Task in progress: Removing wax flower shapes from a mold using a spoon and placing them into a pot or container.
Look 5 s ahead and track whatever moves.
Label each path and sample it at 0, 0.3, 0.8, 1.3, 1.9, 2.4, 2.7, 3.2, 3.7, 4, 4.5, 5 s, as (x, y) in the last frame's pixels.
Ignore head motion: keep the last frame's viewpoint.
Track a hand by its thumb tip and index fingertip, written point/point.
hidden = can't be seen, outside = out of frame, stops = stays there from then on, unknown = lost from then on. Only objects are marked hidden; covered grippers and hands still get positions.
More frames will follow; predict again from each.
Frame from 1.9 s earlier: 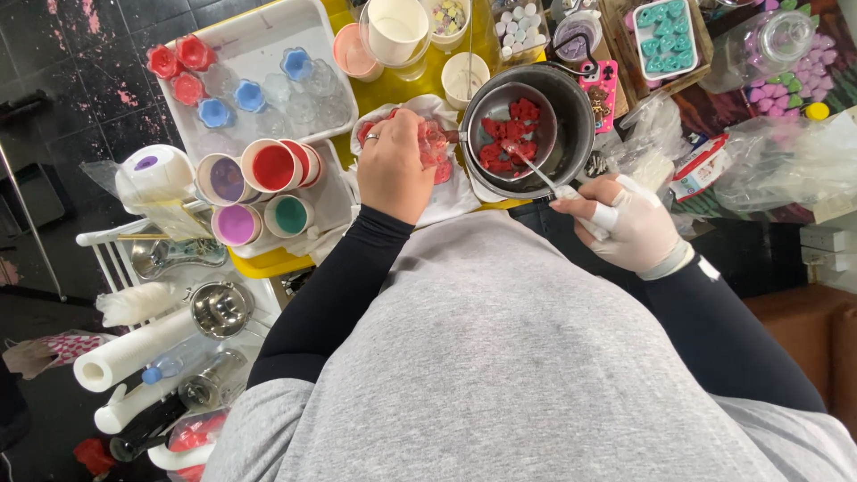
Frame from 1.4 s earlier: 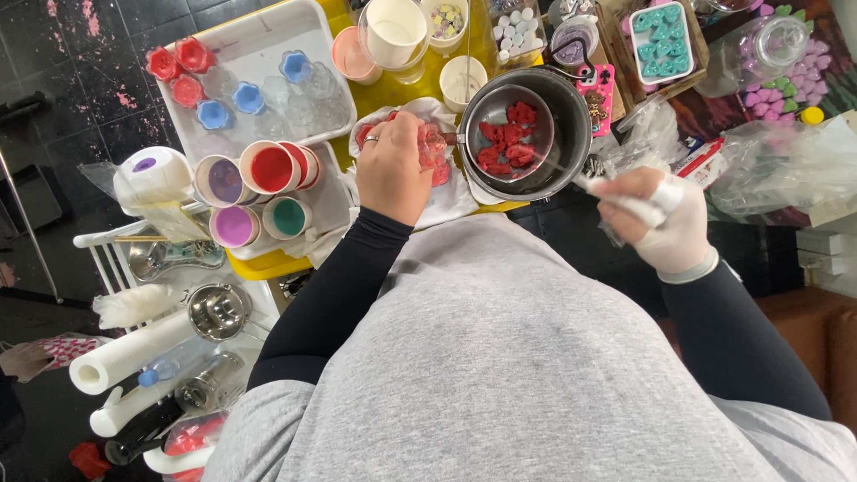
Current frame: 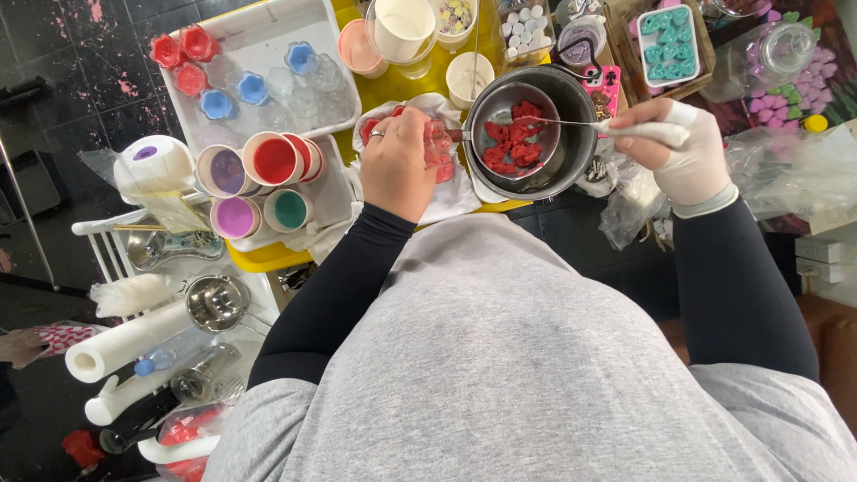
long metal spoon with white wrapped handle: (599, 126) (604, 131) (604, 136) (594, 131) (594, 165) (588, 178) (588, 175) (582, 186) (595, 159) (598, 158) (601, 149) (590, 162)
small clear flower-shaped mold with red wax residue: (437, 138) (435, 138) (435, 137) (433, 140) (431, 142) (434, 140) (437, 143) (437, 141) (438, 140) (436, 141) (437, 142) (428, 170)
left hand: (437, 151)/(424, 124) (437, 151)/(424, 126) (434, 157)/(423, 126) (437, 152)/(421, 127) (429, 159)/(419, 125) (433, 154)/(422, 126) (439, 152)/(426, 126) (441, 153)/(427, 128) (439, 153)/(425, 127) (438, 154)/(425, 127) (443, 158)/(428, 126) (454, 153)/(426, 142)
right hand: (621, 141)/(620, 130) (631, 152)/(630, 145) (632, 162)/(628, 159) (626, 128)/(621, 119) (619, 177)/(617, 181) (606, 187)/(613, 185) (599, 192)/(605, 184) (588, 203)/(594, 200) (627, 169)/(624, 162) (629, 152)/(622, 148) (641, 140)/(633, 137) (602, 188)/(606, 177)

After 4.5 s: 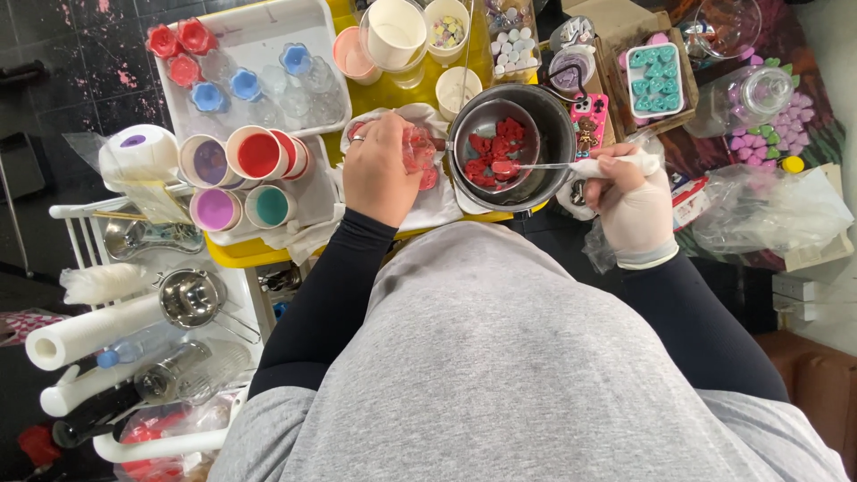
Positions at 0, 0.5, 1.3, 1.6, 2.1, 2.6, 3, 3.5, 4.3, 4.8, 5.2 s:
long metal spoon with white wrapped handle: (573, 166) (560, 178) (604, 162) (602, 166) (574, 152) (559, 131) (575, 115) (576, 119) (569, 130) (571, 136) (570, 138)
small clear flower-shaped mold with red wax residue: (416, 147) (401, 172) (438, 203) (436, 200) hidden hidden hidden hidden hidden hidden hidden
left hand: (421, 163)/(407, 131) (429, 159)/(401, 146) (442, 224)/(434, 186) (433, 219)/(428, 189) (490, 167)/(488, 157) (529, 146)/(532, 138) (538, 149)/(533, 139) (536, 152)/(535, 143) (525, 164)/(519, 157) (525, 171)/(514, 165) (524, 172)/(516, 165)
right hand: (611, 160)/(604, 156) (571, 203)/(574, 193) (641, 169)/(632, 161) (640, 172)/(630, 163) (589, 163)/(590, 159) (577, 118)/(584, 125) (580, 92)/(585, 114) (581, 96)/(589, 111) (588, 102)/(594, 117) (583, 112)/(591, 123) (586, 117)/(597, 122)

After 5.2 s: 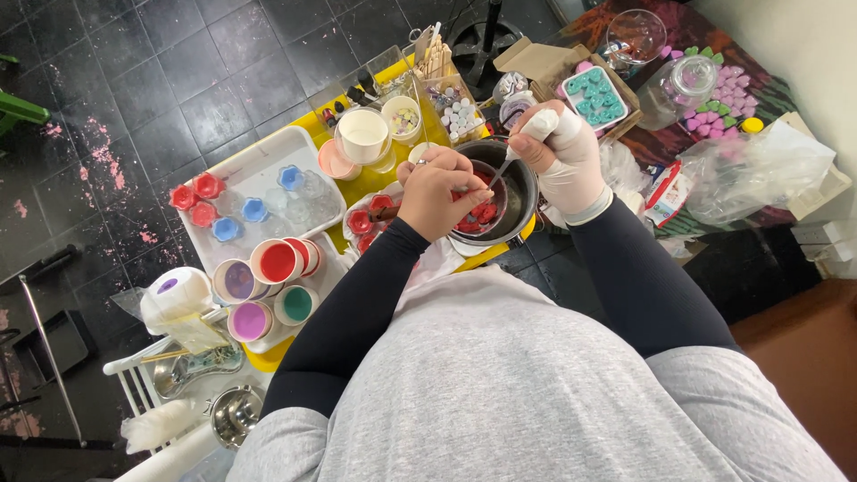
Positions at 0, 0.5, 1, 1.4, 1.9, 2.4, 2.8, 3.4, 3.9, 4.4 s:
long metal spoon with white wrapped handle: (508, 161) (506, 167) (504, 175) (526, 176) (525, 200) (509, 162) (523, 156) (534, 162) (534, 154) (573, 147)
left hand: (486, 199)/(478, 195) (490, 199)/(480, 196) (487, 201)/(478, 194) (465, 195)/(473, 173) (451, 193)/(450, 124) (438, 202)/(425, 108) (435, 202)/(420, 111) (440, 184)/(432, 103) (430, 181)/(438, 113) (446, 188)/(425, 107)
right hand: (513, 141)/(524, 143) (508, 155)/(520, 149) (502, 178)/(521, 165) (532, 180)/(552, 172) (542, 200)/(549, 196) (519, 164)/(526, 159) (539, 158)/(542, 157) (550, 166)/(551, 164) (556, 170)/(557, 165) (532, 176)/(555, 168)

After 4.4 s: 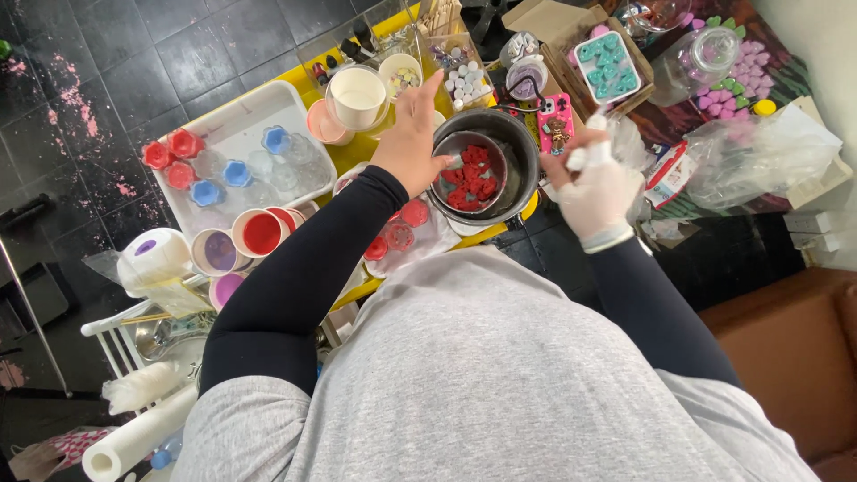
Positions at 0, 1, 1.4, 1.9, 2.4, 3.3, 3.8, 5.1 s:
long metal spoon with white wrapped handle: (593, 127) (563, 121) (606, 103) (572, 159) (572, 163) (536, 214) (536, 212) (527, 217)
left hand: (451, 164)/(433, 72) (433, 148)/(429, 71) (435, 201)/(412, 118) (413, 176)/(398, 134) (357, 133)/(444, 127) (381, 148)/(466, 138) (407, 166)/(450, 126) (438, 193)/(465, 150)
right hand: (545, 157)/(571, 150) (533, 156)/(548, 148) (572, 157)/(580, 153) (565, 202)/(580, 179) (597, 195)/(612, 161) (543, 243)/(576, 236) (549, 240)/(577, 237) (525, 254)/(545, 247)

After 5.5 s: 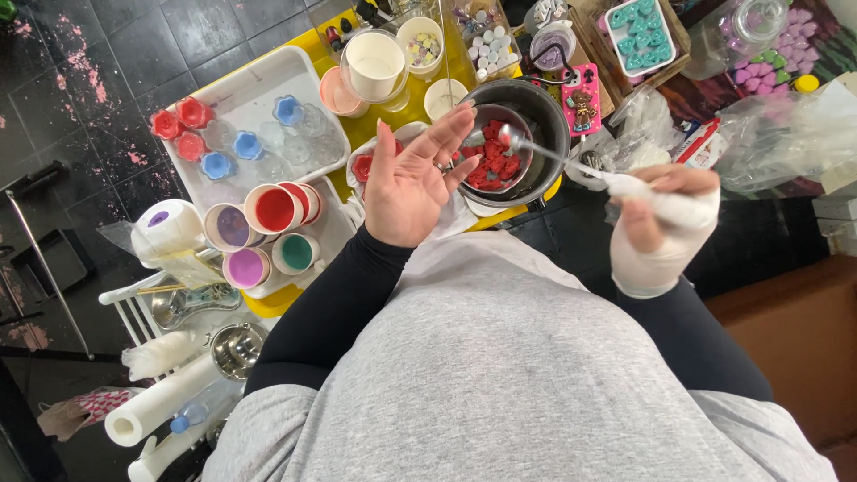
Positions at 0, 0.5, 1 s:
long metal spoon with white wrapped handle: (601, 175) (597, 152) (567, 185)
left hand: (377, 125)/(464, 115) (387, 128)/(477, 135) (446, 196)/(457, 75)
right hand: (632, 196)/(657, 188) (653, 159)/(658, 148) (624, 207)/(626, 192)

